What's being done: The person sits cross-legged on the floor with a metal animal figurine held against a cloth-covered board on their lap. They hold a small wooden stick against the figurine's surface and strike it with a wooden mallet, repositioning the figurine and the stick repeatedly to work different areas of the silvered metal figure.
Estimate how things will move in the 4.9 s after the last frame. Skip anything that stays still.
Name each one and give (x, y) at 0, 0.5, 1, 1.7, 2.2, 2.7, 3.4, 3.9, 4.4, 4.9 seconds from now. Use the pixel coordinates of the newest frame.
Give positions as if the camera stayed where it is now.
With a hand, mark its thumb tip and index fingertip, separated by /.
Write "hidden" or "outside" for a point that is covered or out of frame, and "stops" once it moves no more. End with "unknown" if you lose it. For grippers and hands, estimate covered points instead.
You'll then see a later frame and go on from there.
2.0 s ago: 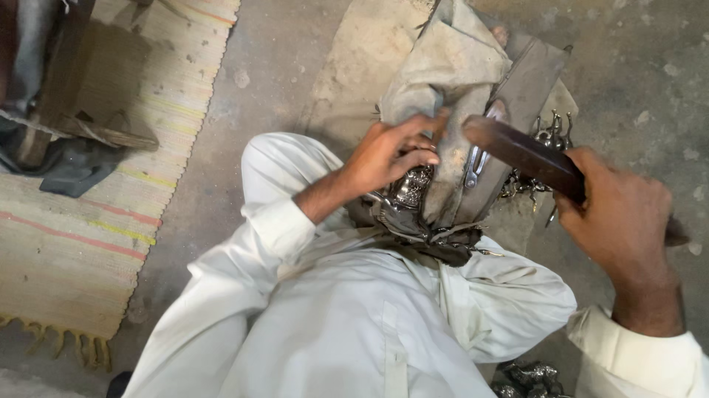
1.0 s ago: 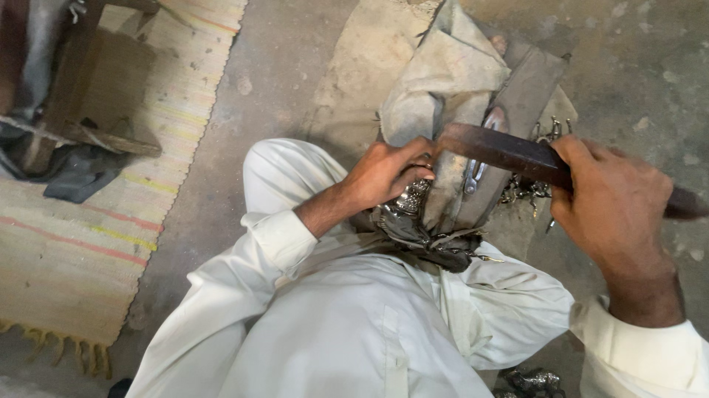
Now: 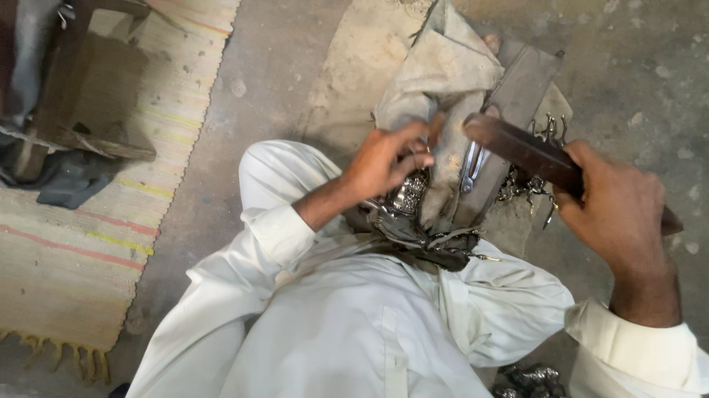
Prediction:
dark wooden mallet bar: (565, 171) (595, 170) (557, 181) (548, 158) (547, 160) (565, 172) (435, 291) stops
small wooden stick tool: (435, 129) (461, 159) (456, 155) (417, 130) (431, 149) (389, 130) (365, 151) (363, 154) (402, 106) (353, 69)
silvered metal deer figurine: (405, 199) (405, 199) (405, 199) (405, 199) (405, 199) (405, 199) (402, 203) (403, 200) (421, 179) (416, 181)
grey tie cord: (445, 235) (445, 235) (445, 235) (445, 235) (445, 235) (445, 235) (445, 235) (436, 241) (431, 231) (409, 212)
left hand: (434, 159)/(432, 136) (440, 180)/(450, 161) (437, 175)/(449, 153) (422, 160)/(418, 141) (425, 174)/(421, 155) (403, 162)/(396, 144) (367, 165)/(364, 154) (374, 160)/(370, 158) (431, 109)/(423, 97) (393, 78)/(377, 60)
right hand: (558, 189)/(567, 157) (548, 191)/(572, 181) (553, 200)/(561, 173) (538, 178)/(549, 148) (534, 174)/(558, 156) (539, 199)/(563, 193) (467, 255)/(475, 236) (454, 243)/(453, 241) (468, 229)/(456, 229) (466, 225)/(460, 222)

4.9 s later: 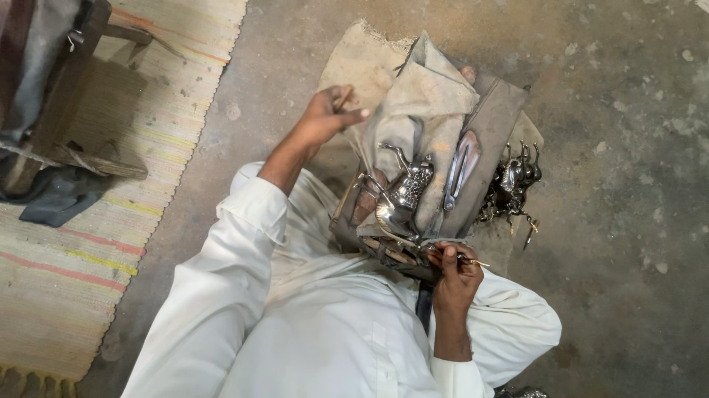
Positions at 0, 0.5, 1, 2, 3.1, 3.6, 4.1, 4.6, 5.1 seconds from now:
small wooden stick tool: (343, 96) (333, 201) (367, 217) (358, 231) (341, 206) stops
silvered metal deer figurine: (403, 199) (409, 180) (411, 178) (400, 192) stops
grey tie cord: (397, 227) (384, 227) (395, 234) (403, 238) (378, 226) (375, 224) (376, 231) stops
left hand: (380, 106)/(365, 89) (358, 215)/(334, 204) (374, 227)/(359, 193) (349, 234)/(360, 198) (356, 160)/(370, 153) (370, 119)/(372, 115) (373, 189)/(361, 181) (390, 170)/(390, 165) (389, 170)/(378, 159)
right hand: (451, 244)/(445, 241) (459, 235)/(455, 230) (450, 239)/(448, 232) (397, 271)/(394, 258) (415, 228)/(411, 217) (420, 227)/(411, 217) stops

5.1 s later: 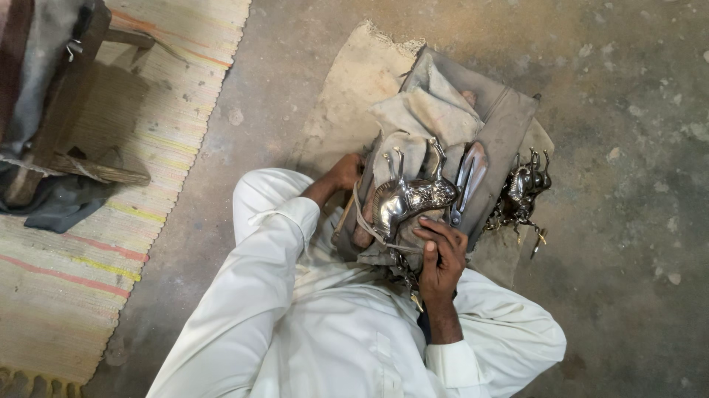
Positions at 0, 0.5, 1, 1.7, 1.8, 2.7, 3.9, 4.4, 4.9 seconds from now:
dark wooden mallet bar: (423, 326) (423, 326) (430, 321) (511, 252) (539, 229) (551, 195) (569, 183) (536, 222) (512, 191)
small wooden stick tool: (345, 213) (345, 213) (372, 132) (454, 150) (454, 155) (455, 168) (447, 168) (420, 153) (415, 172)
grey tie cord: (383, 241) (396, 250) stops
left hand: (393, 176)/(383, 164) (343, 154)/(339, 150) (382, 159)/(384, 140) (435, 181)/(441, 160) (435, 184)/(443, 162) (436, 194)/(443, 174) (430, 191)/(438, 173) (419, 174)/(421, 155) (411, 201)/(412, 177)
right hand: (428, 239)/(417, 229) (502, 239)/(505, 232) (428, 282)/(445, 264) (496, 251)/(506, 235) (511, 227)/(529, 211) (531, 209)/(558, 186) (542, 206)/(567, 195) (522, 226)/(528, 189) (506, 195)/(523, 161)

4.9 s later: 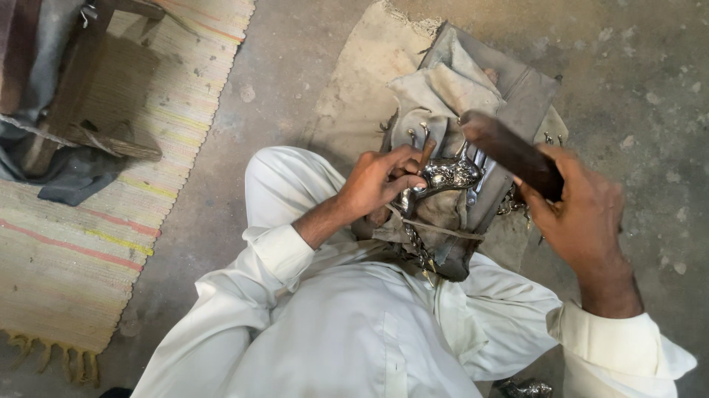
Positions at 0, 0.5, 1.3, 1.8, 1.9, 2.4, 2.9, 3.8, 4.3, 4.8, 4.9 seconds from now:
dark wooden mallet bar: (530, 166) (555, 164) (540, 169) (551, 180) (538, 185) (418, 250) (433, 250) (515, 189) (546, 169) (533, 153) (540, 141)
small wooden stick tool: (427, 154) (429, 156) (417, 164) (418, 168) (394, 164) (367, 181) (376, 192) (420, 142) (433, 152) (420, 147) (418, 145)
grey tie cord: (417, 223) (417, 223) (417, 223) (417, 223) (417, 223) (392, 212) (402, 220) (412, 220) stops
left hand: (421, 183)/(423, 159) (422, 183)/(423, 162) (416, 190)/(413, 169) (417, 195)/(408, 177) (410, 186)/(401, 171) (367, 206)/(368, 188) (376, 217)/(376, 201) (415, 172)/(414, 151) (423, 178)/(428, 156) (418, 173)/(415, 152) (416, 173)/(413, 151)
right hand: (517, 178)/(537, 144) (539, 180)/(528, 137) (528, 185)/(515, 144) (529, 188)/(516, 155) (521, 198)/(515, 166) (405, 273)/(413, 266) (404, 259)/(404, 249) (495, 212)/(513, 190) (540, 193)/(545, 155) (522, 171)/(520, 140) (528, 155)/(524, 119)

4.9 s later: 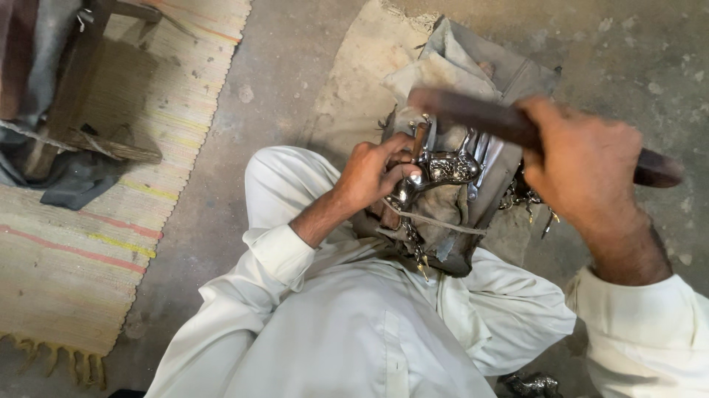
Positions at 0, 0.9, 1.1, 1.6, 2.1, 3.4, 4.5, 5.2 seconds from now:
dark wooden mallet bar: (543, 134) (550, 136) (557, 139) (545, 184) (545, 145) (553, 202) (542, 109) (552, 162)
small wooden stick tool: (419, 142) (425, 141) (438, 148) (426, 152) (415, 146) (448, 175) (416, 153) (435, 163)
left hand: (418, 170)/(415, 148) (423, 171)/(424, 147) (427, 176)/(433, 154) (416, 178)/(423, 157) (414, 174)/(411, 153) (427, 192)/(440, 174) (415, 180)/(413, 160) (423, 186)/(432, 166)
right hand: (531, 148)/(527, 111) (540, 154)/(548, 124) (559, 168)/(572, 140) (533, 203)/(555, 181) (539, 171)/(526, 129) (555, 225)/(562, 195) (531, 137)/(547, 101) (568, 187)/(564, 147)

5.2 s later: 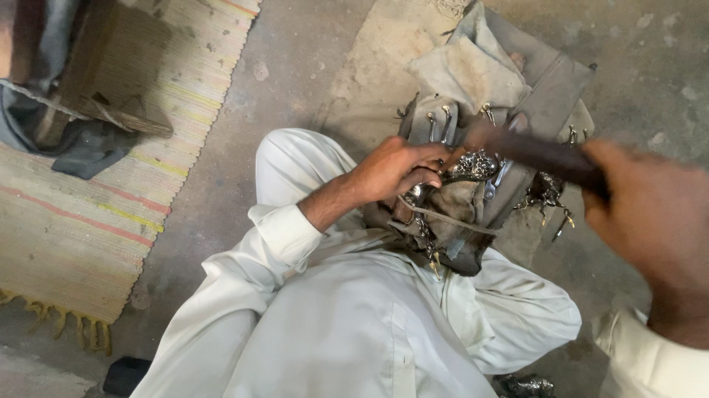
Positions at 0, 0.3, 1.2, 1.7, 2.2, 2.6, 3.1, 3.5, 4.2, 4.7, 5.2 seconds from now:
dark wooden mallet bar: (576, 166) (575, 212) (545, 136) (588, 166) (586, 198) (539, 240) (539, 165) (555, 129) (556, 118) (575, 123) (609, 149)
small wooden stick tool: (452, 158) (461, 172) (418, 141) (460, 148) (474, 166) (465, 173) (414, 136) (411, 138) (415, 146) (446, 147) (467, 160)
left hand: (437, 181)/(448, 161) (438, 189)/(453, 171) (432, 167)/(419, 149) (447, 173)/(456, 144) (447, 183)/(469, 163) (441, 178)/(466, 162) (424, 164)/(421, 145) (423, 164)/(413, 150) (426, 172)/(416, 154) (438, 174)/(442, 151) (445, 184)/(459, 161)
right hand: (590, 193)/(591, 151) (572, 227)/(584, 202) (535, 147)/(545, 112) (589, 183)/(593, 151) (561, 215)/(588, 201) (529, 249)/(537, 223) (520, 176)/(547, 150) (538, 143)/(525, 106) (547, 136)/(534, 95) (575, 149)/(584, 110) (579, 187)/(608, 170)

